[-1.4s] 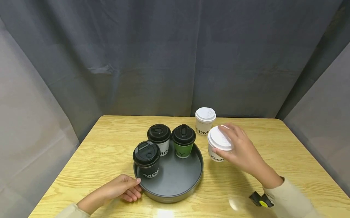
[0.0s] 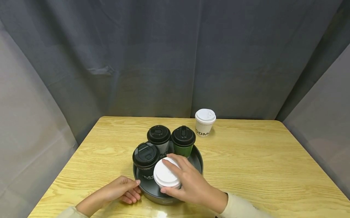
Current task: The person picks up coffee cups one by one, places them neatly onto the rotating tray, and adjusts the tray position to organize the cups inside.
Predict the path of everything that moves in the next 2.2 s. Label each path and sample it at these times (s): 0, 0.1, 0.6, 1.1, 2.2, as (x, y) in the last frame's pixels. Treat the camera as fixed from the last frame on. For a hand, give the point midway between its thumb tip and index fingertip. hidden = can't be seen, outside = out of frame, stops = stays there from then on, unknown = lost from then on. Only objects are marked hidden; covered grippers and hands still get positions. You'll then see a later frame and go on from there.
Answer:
left hand: (147, 185) (147, 185) (147, 185) (147, 185) (152, 192)

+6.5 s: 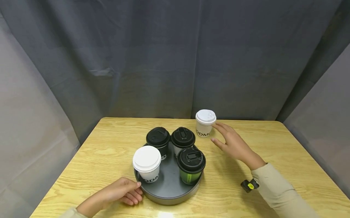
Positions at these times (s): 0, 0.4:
right hand: (216, 131) (212, 119)

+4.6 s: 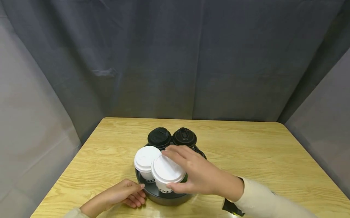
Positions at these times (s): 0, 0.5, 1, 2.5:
right hand: (170, 167) (170, 177) (168, 176) (173, 166)

